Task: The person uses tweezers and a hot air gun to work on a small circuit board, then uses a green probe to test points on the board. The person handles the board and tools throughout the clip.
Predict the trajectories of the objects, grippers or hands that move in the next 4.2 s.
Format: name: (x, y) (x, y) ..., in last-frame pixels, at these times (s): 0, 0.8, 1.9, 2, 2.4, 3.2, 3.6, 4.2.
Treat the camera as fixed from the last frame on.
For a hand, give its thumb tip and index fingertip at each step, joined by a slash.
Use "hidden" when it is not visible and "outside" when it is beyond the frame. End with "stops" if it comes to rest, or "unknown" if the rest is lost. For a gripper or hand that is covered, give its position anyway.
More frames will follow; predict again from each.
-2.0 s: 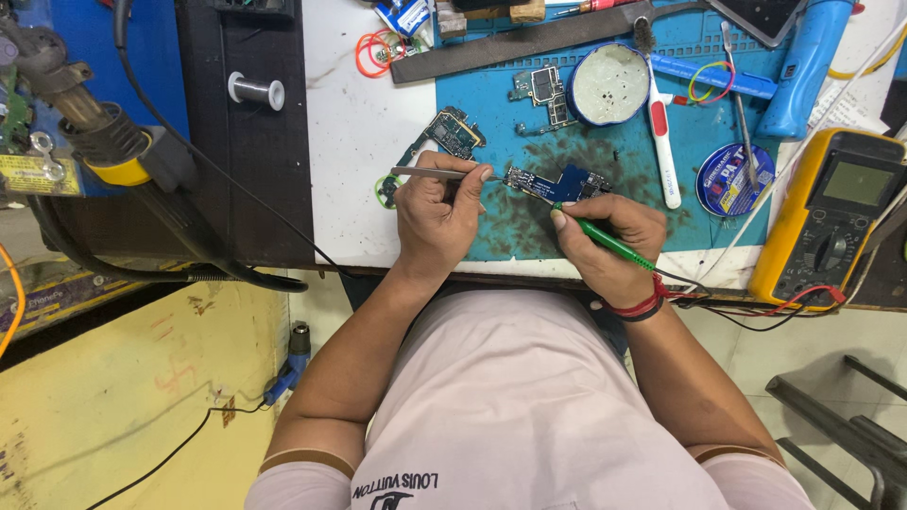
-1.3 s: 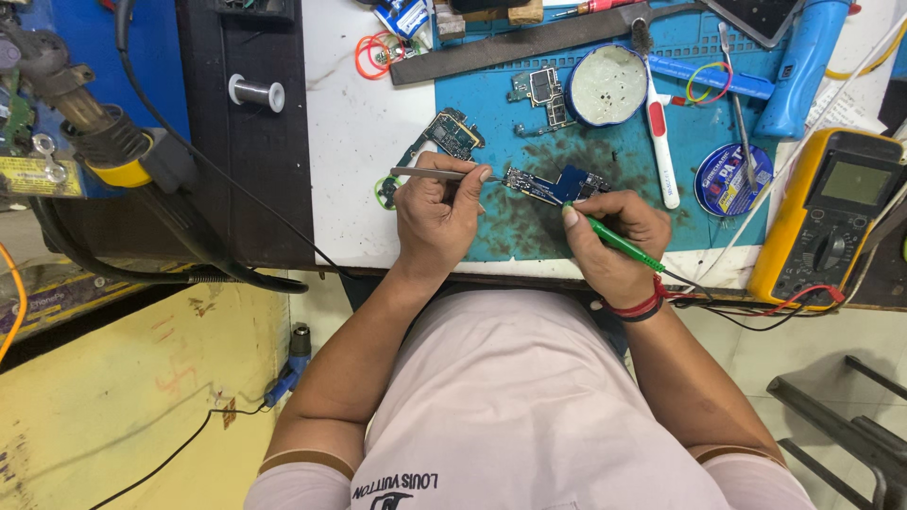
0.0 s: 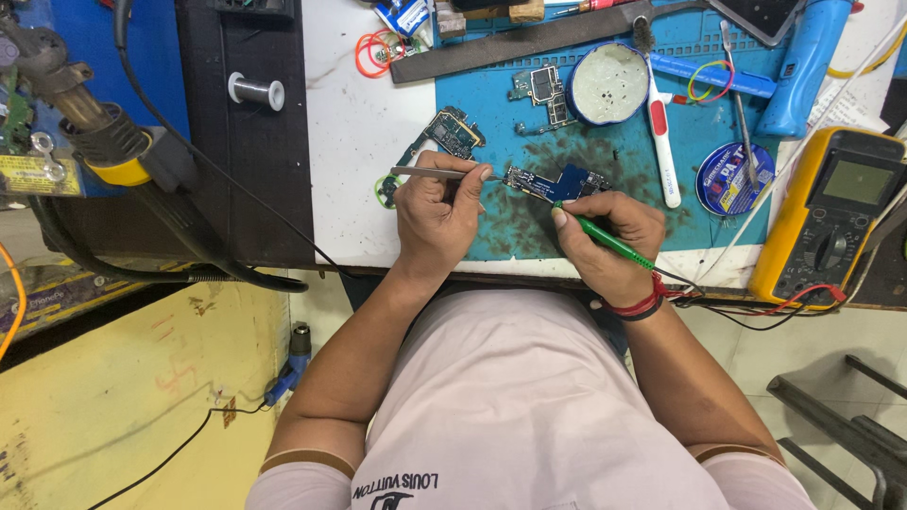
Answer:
green pen-shaped probe: (598, 232) (651, 238) hidden hidden hidden hidden hidden hidden
metal tweezers: (449, 174) (451, 172) (432, 180) (432, 179) (433, 181) (559, 285) (677, 233) (677, 215)
left hand: (486, 169)/(473, 172) (488, 169)/(474, 170) (474, 174)/(460, 169) (473, 175)/(460, 169) (473, 174)/(459, 168) (574, 312)/(571, 250) (518, 467)/(496, 352) (511, 479)/(503, 362)
right hand: (561, 211)/(568, 206) (617, 202)/(627, 202) outside outside outside (548, 279)/(573, 237) (655, 204)/(666, 192) (649, 197)/(658, 185)

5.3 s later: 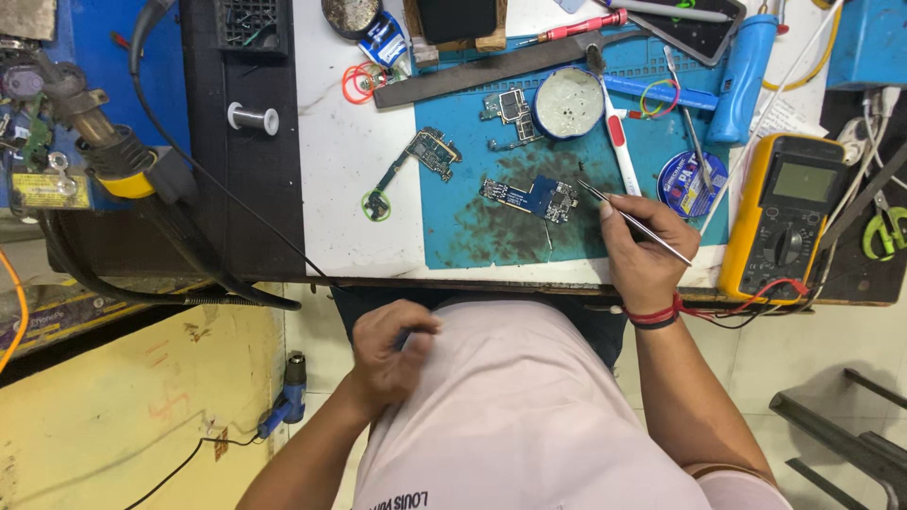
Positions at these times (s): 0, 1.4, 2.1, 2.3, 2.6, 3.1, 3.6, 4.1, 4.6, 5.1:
metal tweezers: (635, 222) (625, 232) (653, 225) (649, 231) (591, 260) (424, 281) (434, 230) (508, 244) stops
black and yellow hot air gun: (128, 183) (128, 183) (128, 183) (129, 172) (118, 161) (428, 182) (472, 226) (522, 193) (518, 212) (514, 208)
left hand: (418, 334)/(423, 328) (384, 366)/(392, 364) (226, 297)/(215, 290) (224, 238)/(209, 252) (201, 259)/(176, 255) (372, 293)/(337, 275) (410, 334)/(380, 312) (390, 452)/(378, 447) (151, 221)/(95, 205) (177, 228)/(131, 210)
right hand: (608, 205)/(613, 198) (601, 217)/(613, 208) (631, 211)/(645, 202) (629, 215)/(643, 206) (569, 259)/(575, 243) (430, 295)/(414, 290) (440, 265)/(425, 249) (474, 234)/(484, 220) (489, 247)/(495, 237) (485, 245)/(493, 236)

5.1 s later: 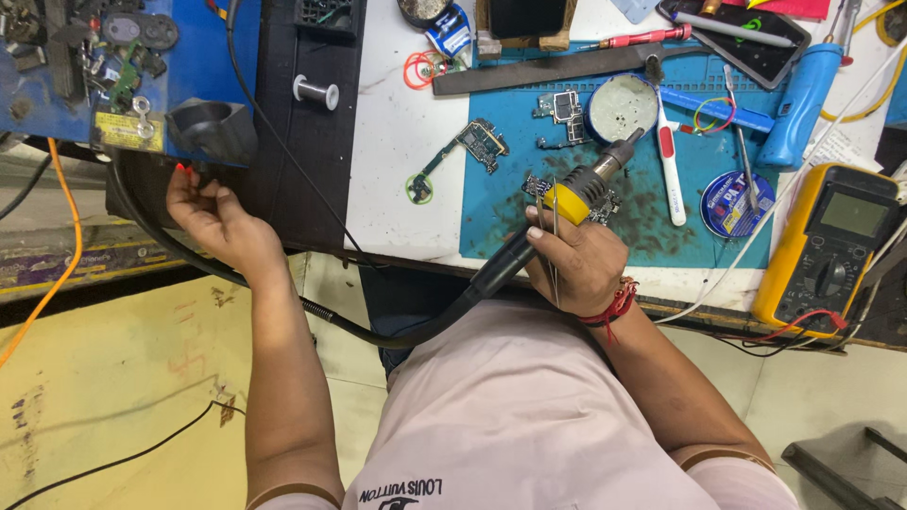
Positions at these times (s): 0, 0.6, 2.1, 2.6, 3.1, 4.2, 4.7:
metal tweezers: (550, 241) (551, 240) (515, 237) (657, 280) (700, 221) (685, 217) (640, 216)
black and yellow hot air gun: (567, 203) (568, 200) (546, 178) (515, 215) (507, 211) (497, 171) (492, 167)
left hand: (220, 193)/(181, 169) (195, 188)/(137, 168) (476, 293)/(457, 240) (429, 240)/(416, 220) (490, 187)/(478, 199) (437, 132)/(431, 152) (435, 125)/(437, 141)
right hand: (523, 242)/(536, 231) (525, 242)/(536, 229) (483, 228)/(496, 199) (636, 250)/(651, 222) (672, 213)/(683, 195) (659, 210)/(668, 197) (612, 212)/(619, 196)

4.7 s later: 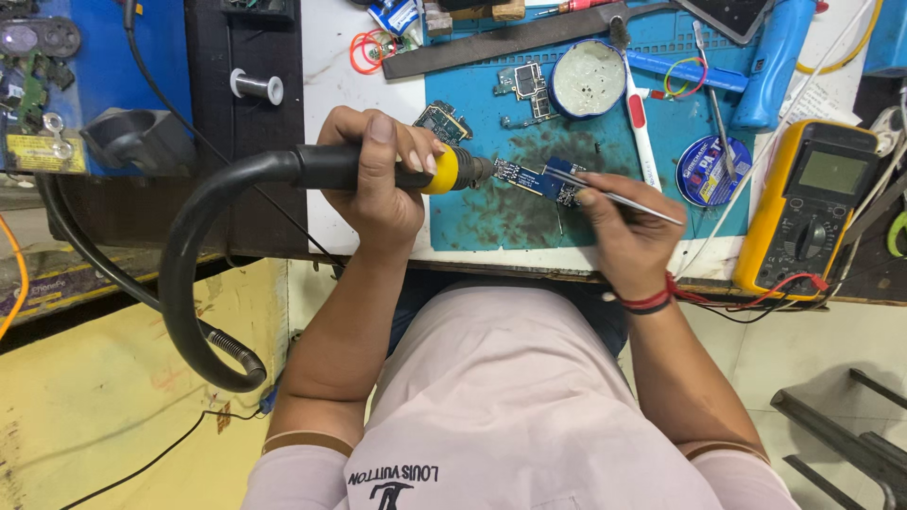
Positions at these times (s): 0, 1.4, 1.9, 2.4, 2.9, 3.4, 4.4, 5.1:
metal tweezers: (615, 197) (567, 194) (567, 194) (567, 194) (568, 194) (581, 190) (569, 197) (569, 198)
right hand: (585, 194)/(592, 176) (537, 191)/(546, 176) (537, 190)/(544, 176) (538, 191)/(544, 175) (538, 191)/(544, 175) (550, 184)/(561, 165) (543, 188)/(552, 176) (542, 189)/(552, 175)

